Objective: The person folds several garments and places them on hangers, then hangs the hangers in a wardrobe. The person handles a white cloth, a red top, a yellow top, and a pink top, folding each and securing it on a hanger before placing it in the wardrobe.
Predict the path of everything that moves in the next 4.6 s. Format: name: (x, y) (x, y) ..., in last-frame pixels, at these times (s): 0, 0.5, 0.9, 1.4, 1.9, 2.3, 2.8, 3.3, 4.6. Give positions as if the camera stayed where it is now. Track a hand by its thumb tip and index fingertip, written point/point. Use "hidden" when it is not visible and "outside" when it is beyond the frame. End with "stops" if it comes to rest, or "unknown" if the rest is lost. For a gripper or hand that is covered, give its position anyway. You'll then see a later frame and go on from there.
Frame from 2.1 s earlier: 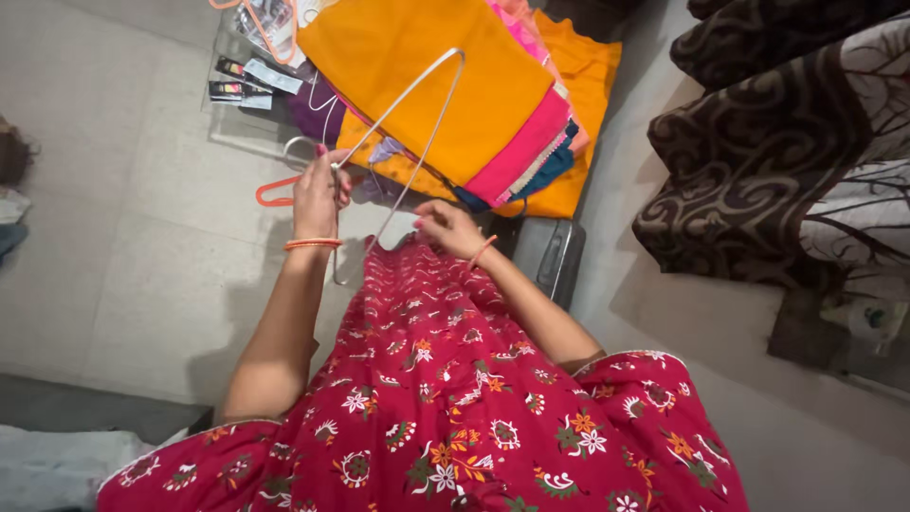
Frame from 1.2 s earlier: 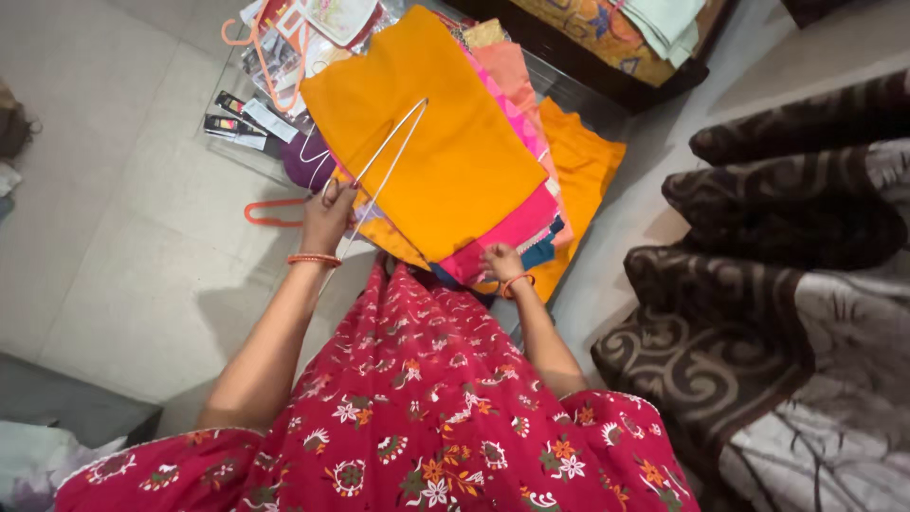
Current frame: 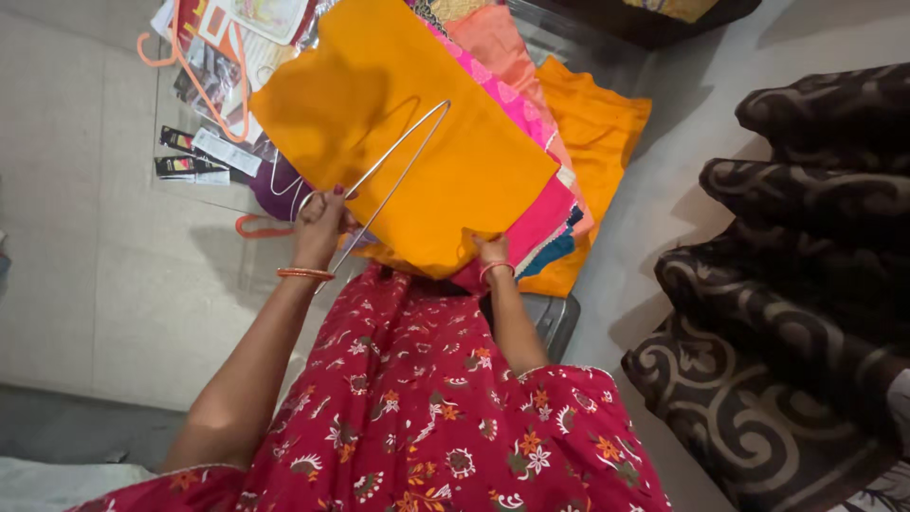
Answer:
white wire hanger: (365, 191) (352, 188) (351, 184) (328, 169) (334, 201) (344, 323) outside (519, 511) (406, 299)
mustard yellow garment: (402, 139) (402, 140) (400, 135) (377, 136) (380, 148) (448, 102) (506, 60) (553, 117) (421, 215)
left hand: (338, 188)/(351, 199) (327, 186)/(341, 197) (330, 189)/(343, 195) (309, 172)/(316, 190) (324, 211)/(328, 209) (338, 352)/(314, 316) outside outside (423, 307)/(413, 294)
right hand: (469, 226)/(476, 214) (479, 221)/(481, 218) (473, 211)/(476, 209) (442, 223)/(428, 203) (416, 206)/(401, 175) (481, 141)/(474, 103) (668, 200)/(682, 122) unknown

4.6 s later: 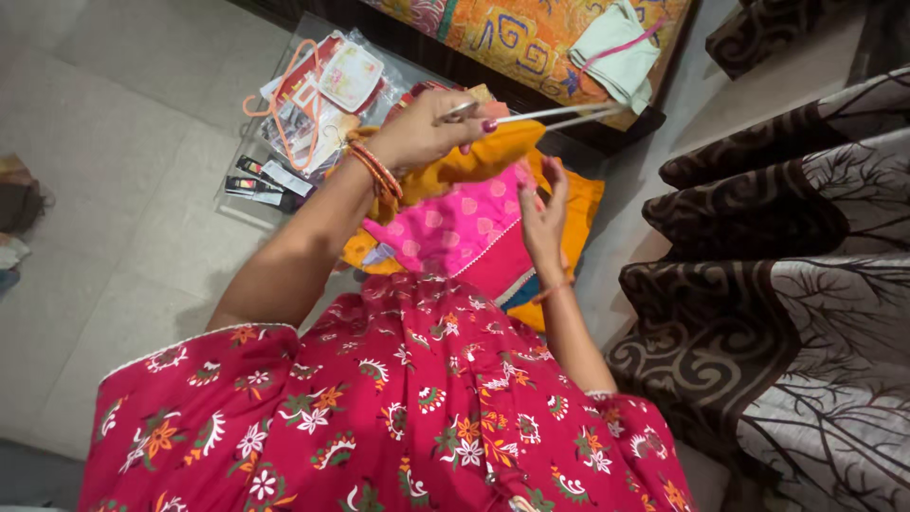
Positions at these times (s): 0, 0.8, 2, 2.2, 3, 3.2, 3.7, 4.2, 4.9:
white wire hanger: (476, 131) (457, 129) (497, 105) (506, 108) (506, 97) (504, 97) (496, 90) (477, 132) (350, 161)
mustard yellow garment: (462, 159) (470, 187) (506, 156) (499, 163) (506, 164) (503, 162) (493, 141) (476, 186) (374, 185)
left hand: (487, 130)/(479, 133) (468, 124)/(488, 115) (522, 90)/(518, 98) (533, 93)/(529, 101) (534, 80)/(528, 93) (533, 81)/(525, 94) (526, 74)/(532, 67) (502, 127)/(502, 121) (351, 162)/(355, 159)
right hand: (526, 184)/(549, 159) (558, 135)/(562, 122) (466, 192)/(470, 173) (491, 200)/(490, 189) (424, 249)/(426, 243) (435, 235)/(438, 220) (441, 217)/(453, 177) (508, 173)/(536, 132) (555, 212)/(555, 206)

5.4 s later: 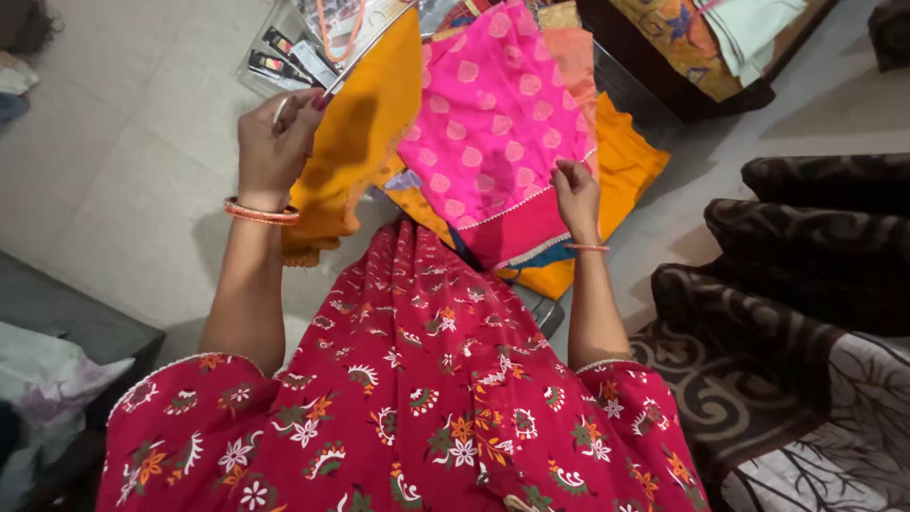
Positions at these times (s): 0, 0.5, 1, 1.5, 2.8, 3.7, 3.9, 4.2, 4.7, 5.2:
white wire hanger: (320, 102) (276, 94) (255, 75) (277, 89) (346, 67) (417, 41) (418, 39) (441, 35) (556, 74) (639, 178)
mustard yellow garment: (353, 135) (315, 104) (277, 66) (273, 53) (378, 46) (450, 45) (451, 47) (467, 54) (541, 111) (515, 140)
pink patterned garment: (491, 135) (491, 135) (491, 135) (504, 142) (508, 180) (506, 176) (509, 170) (532, 183) (539, 186) (618, 144)
left hand: (318, 100)/(323, 99) (272, 91)/(279, 91) (249, 83)/(256, 80) (275, 96)/(277, 87) (339, 74)/(344, 66) (403, 52)/(411, 42) (413, 47)/(417, 40) (441, 42)/(443, 39) (575, 76)/(573, 68) (680, 196)/(705, 171)
right hand: (556, 170)/(557, 163) (514, 159)/(518, 150) (445, 108)/(448, 100) (438, 56)/(438, 52) (521, 178)/(526, 168) (526, 165)/(518, 164) (540, 150)/(524, 144) (564, 163)/(551, 155) (643, 174)/(624, 138) (707, 107)/(674, 123)

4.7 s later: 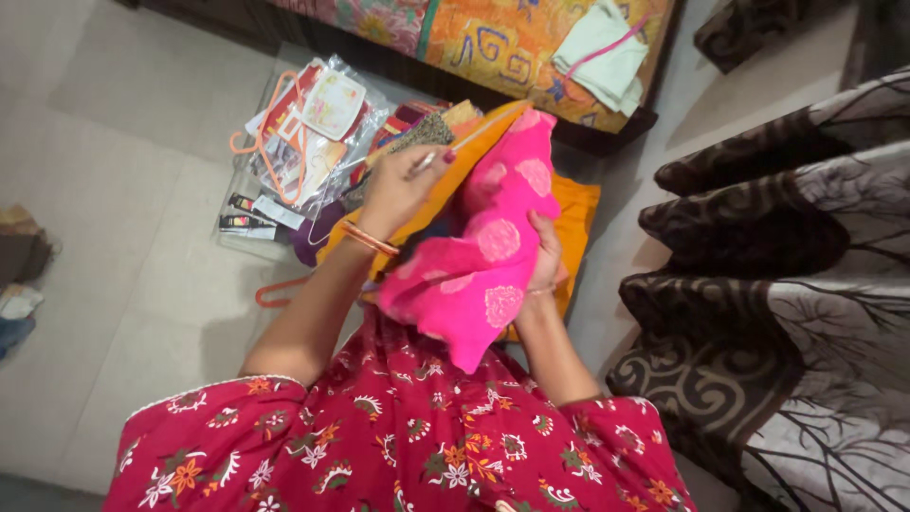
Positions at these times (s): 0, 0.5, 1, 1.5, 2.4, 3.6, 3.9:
white wire hanger: (434, 164) (507, 217) (540, 264) (517, 290) (455, 243) (404, 218) (397, 237)
mustard yellow garment: (434, 192) (403, 220) (383, 240) (349, 343) hidden hidden hidden
pink patterned garment: (483, 249) (538, 210) (554, 170) (511, 168) (463, 268) (418, 265) (412, 286)
left hand: (447, 160)/(446, 155) (540, 220)/(553, 196) (587, 299)/(595, 266) (564, 315)/(572, 292) (511, 227)/(506, 209) (453, 235)/(424, 237) (441, 237)/(403, 239)
right hand: (531, 213)/(508, 191) (554, 150)/(534, 169) (668, 40)/(637, 76) outside (492, 259)/(501, 231) (545, 243)/(547, 234) (518, 244)/(497, 230)

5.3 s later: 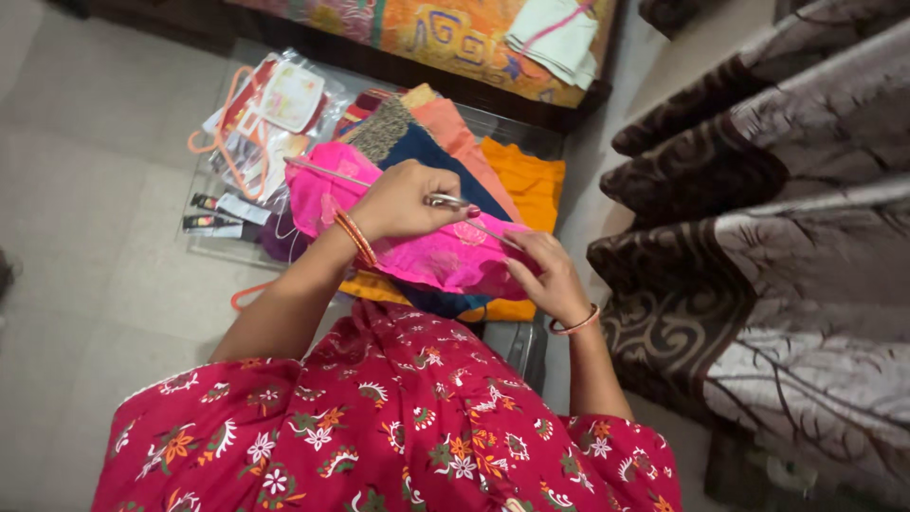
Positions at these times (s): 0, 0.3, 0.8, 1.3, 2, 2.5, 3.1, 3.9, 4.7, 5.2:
white wire hanger: (419, 202) (446, 212) (484, 266) (548, 463) outside outside outside hidden hidden hidden
pink patterned garment: (419, 239) (434, 246) (451, 283) (512, 469) outside outside outside hidden hidden hidden
left hand: (468, 217)/(441, 211) (486, 233)/(465, 221) (505, 293)/(525, 274) (563, 508)/(573, 497) outside outside outside outside unknown
right hand: (510, 262)/(509, 236) (518, 291)/(517, 277) (457, 375)/(465, 355) outside outside outside outside unknown

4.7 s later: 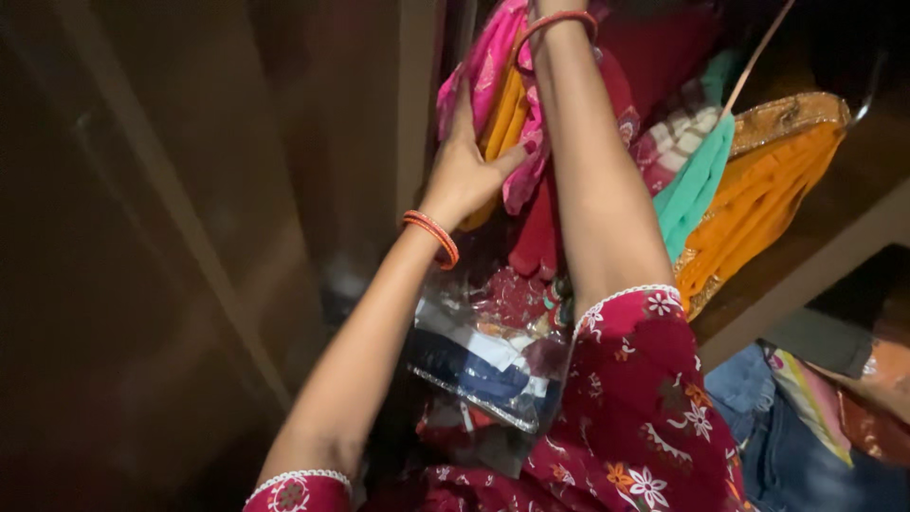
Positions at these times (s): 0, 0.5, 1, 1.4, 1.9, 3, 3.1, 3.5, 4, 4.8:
mustard yellow garment: (500, 128) (500, 122) (500, 178) (500, 178) (500, 178) hidden hidden hidden hidden hidden
pink patterned garment: (498, 92) (513, 111) (515, 176) (515, 176) hidden hidden hidden hidden hidden hidden
left hand: (525, 149)/(459, 72) (526, 156)/(468, 91) (509, 196)/(459, 137) (475, 318)/(425, 248) outside/(349, 482) outside outside outside outside unknown

